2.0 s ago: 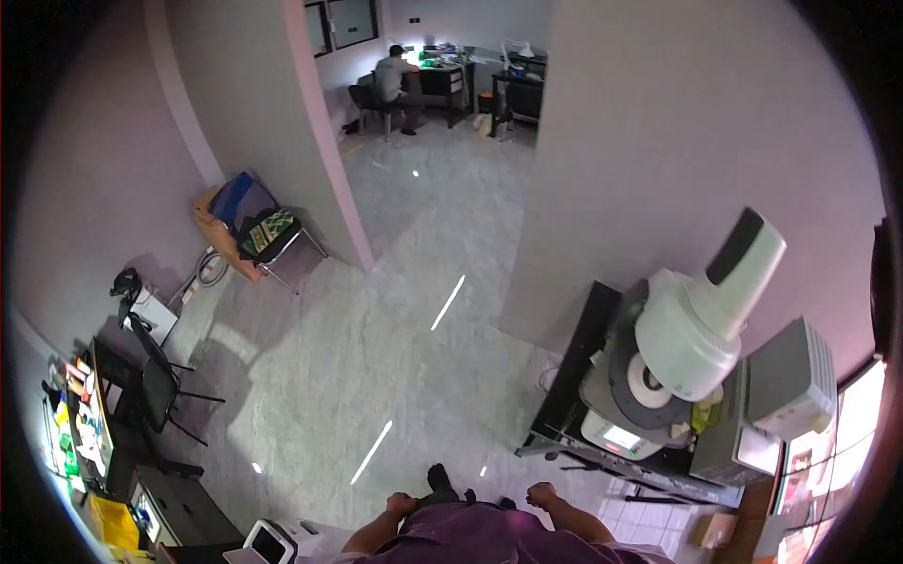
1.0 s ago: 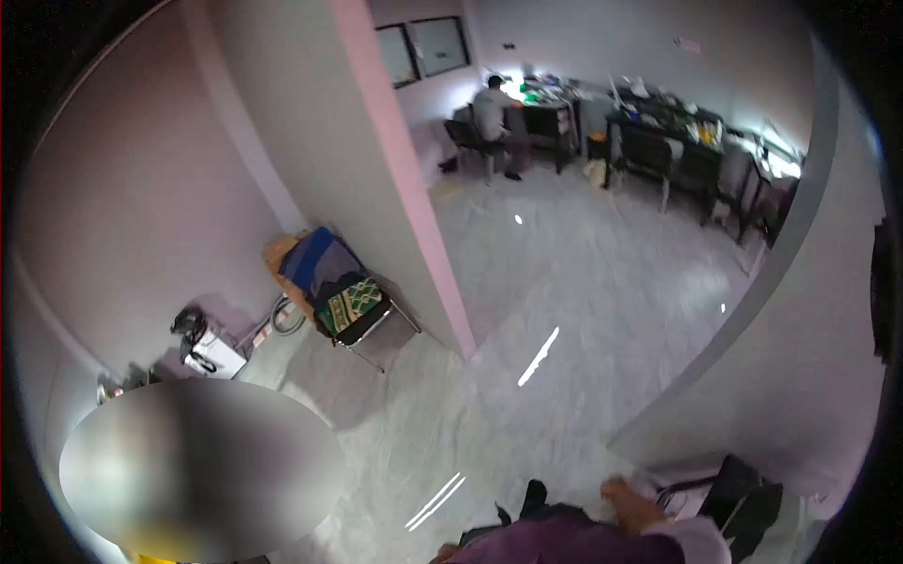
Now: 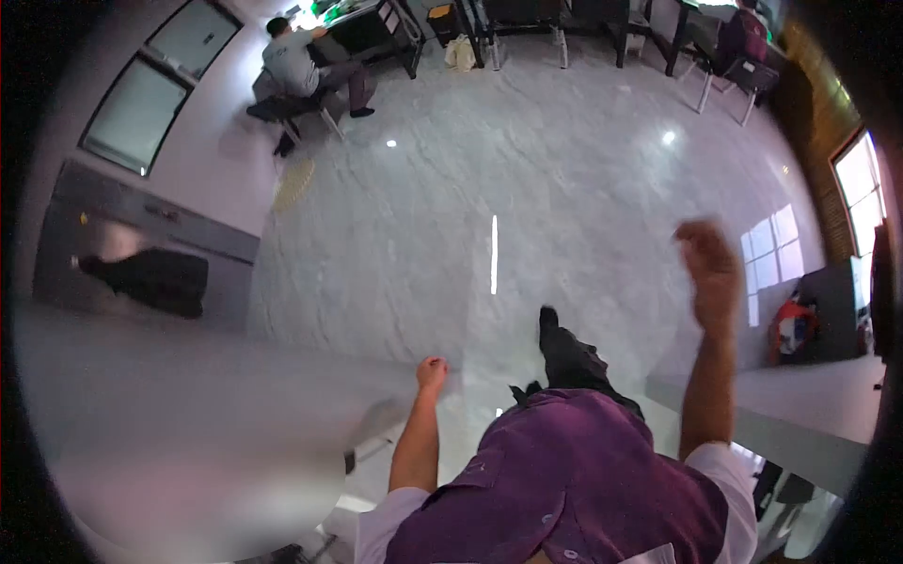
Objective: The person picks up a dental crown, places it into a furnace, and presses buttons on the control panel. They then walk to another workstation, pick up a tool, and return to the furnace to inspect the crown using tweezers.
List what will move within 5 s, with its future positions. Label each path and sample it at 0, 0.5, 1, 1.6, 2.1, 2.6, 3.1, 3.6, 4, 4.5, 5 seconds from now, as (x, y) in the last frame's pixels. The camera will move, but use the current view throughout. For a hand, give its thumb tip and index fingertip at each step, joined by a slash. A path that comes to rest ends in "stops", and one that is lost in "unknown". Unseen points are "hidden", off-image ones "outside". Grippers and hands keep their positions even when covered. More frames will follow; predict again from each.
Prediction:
left hand: (442, 363)/(444, 365) (438, 330)/(435, 332) (377, 208)/(378, 215) (357, 128)/(357, 133) (348, 88)/(349, 92) (342, 81)/(341, 84) (367, 65)/(365, 70) (350, 19)/(348, 22) (339, 10)/(342, 13) (339, 11)/(343, 15) (331, 10)/(334, 11)
right hand: (678, 260)/(678, 250) outside outside (431, 10)/(431, 12) (356, 44)/(358, 46) (435, 45)/(439, 49) (423, 46)/(423, 48) (401, 40)/(403, 42) (387, 32)/(389, 35) (379, 25)/(382, 28) (383, 39)/(385, 41)

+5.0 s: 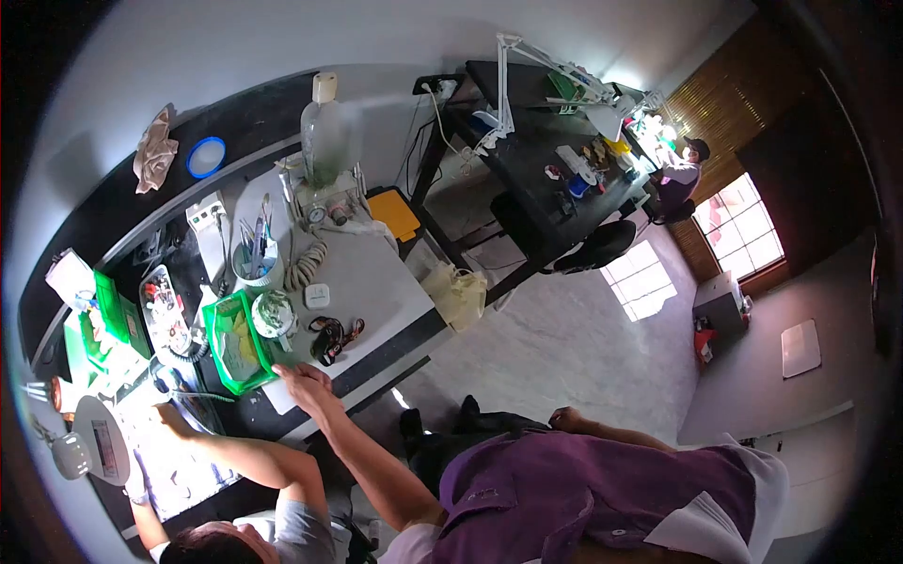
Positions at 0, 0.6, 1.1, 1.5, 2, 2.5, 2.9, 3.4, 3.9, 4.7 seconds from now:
left hand: (272, 367)/(308, 377) (327, 362)/(348, 384) (373, 362)/(378, 388) (446, 424)/(437, 431) (475, 451)/(461, 450) (550, 430)/(542, 431) (546, 413)/(539, 414) (636, 372)/(631, 372) (634, 389)/(627, 387) (703, 445)/(699, 439)
right hand: (549, 422)/(549, 422) (527, 419)/(527, 419) (547, 426)/(546, 426) (532, 425)/(531, 423) (554, 436)/(548, 436) (677, 416)/(675, 414) (819, 406)/(822, 400) (800, 429)/(801, 426) (798, 445)/(800, 442) (681, 493)/(679, 493)

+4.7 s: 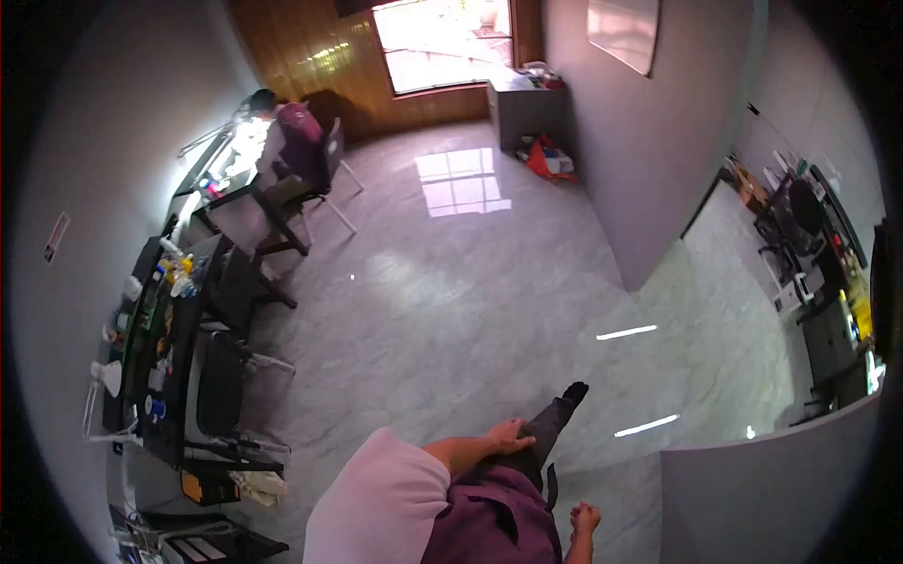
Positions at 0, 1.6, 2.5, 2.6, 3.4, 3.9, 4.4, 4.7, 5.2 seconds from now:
left hand: (531, 438)/(527, 421) (679, 331)/(670, 334) (732, 253)/(727, 265) (739, 245)/(733, 254) (732, 223)/(731, 227) (746, 236)/(742, 239) (729, 169)/(726, 171) (738, 171)/(736, 174) (755, 202)/(755, 207)
right hand: (581, 504)/(579, 504) (747, 378)/(745, 380) (780, 347)/(779, 346) (773, 338)/(771, 338) (789, 276)/(790, 275) (781, 220)/(780, 221) (770, 206)/(770, 208) (767, 199)/(767, 201) (758, 181)/(757, 182)

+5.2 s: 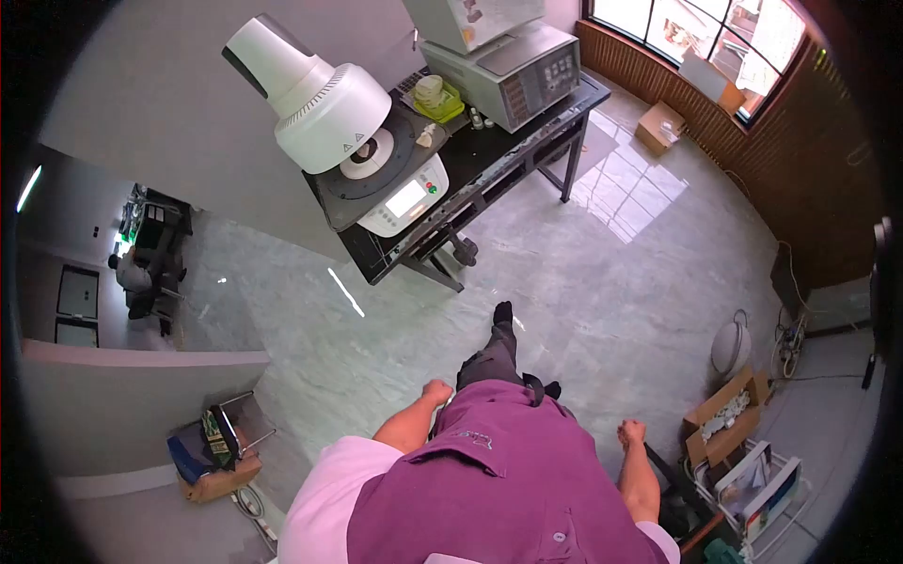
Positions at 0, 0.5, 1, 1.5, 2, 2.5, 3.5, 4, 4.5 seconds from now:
metal tweezers: hidden (381, 254) (381, 254) (379, 251) (374, 280) (438, 249) (486, 211) (478, 194) (477, 186)
left hand: (452, 388)/(449, 390) (432, 299)/(433, 305) (401, 272)/(399, 286) (383, 247)/(372, 249) (385, 280)/(385, 282) (444, 242)/(442, 241) (465, 247)/(469, 247) (399, 364)/(398, 366) (418, 290)/(421, 294)
right hand: (624, 421)/(622, 420) (577, 339)/(576, 339) (568, 288)/(568, 288) (565, 281)/(564, 281) (569, 296)/(567, 297) (500, 247)/(499, 248) (485, 221)/(487, 227) (482, 203)/(482, 212) (483, 195)/(486, 204)

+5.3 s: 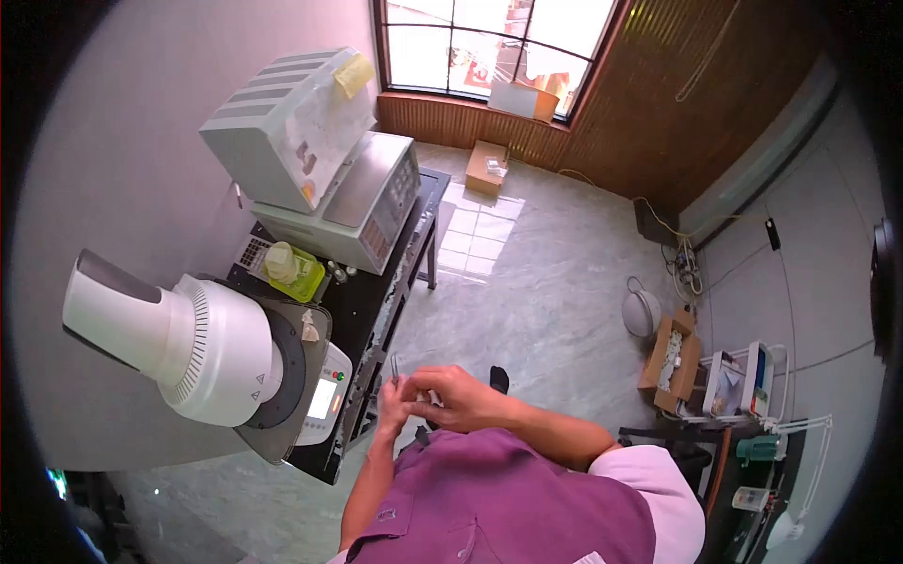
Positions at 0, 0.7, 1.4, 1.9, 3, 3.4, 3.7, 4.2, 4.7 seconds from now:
metal tweezers: (395, 372) (395, 410) (409, 411) (410, 412) (416, 412) (414, 413) (411, 415) (414, 413) (393, 404)
left hand: (399, 377)/(407, 387) (406, 413)/(408, 419) (419, 417)/(415, 423) (420, 420)/(415, 423) (425, 419)/(418, 423) (423, 418)/(417, 421) (421, 420)/(416, 421) (424, 419)/(417, 424) (420, 407)/(419, 403)
right hand: (412, 411)/(410, 402) outside outside outside (701, 547)/outside (692, 551)/outside (603, 531)/(630, 452) (597, 563)/(642, 508) (449, 355)/(453, 339)

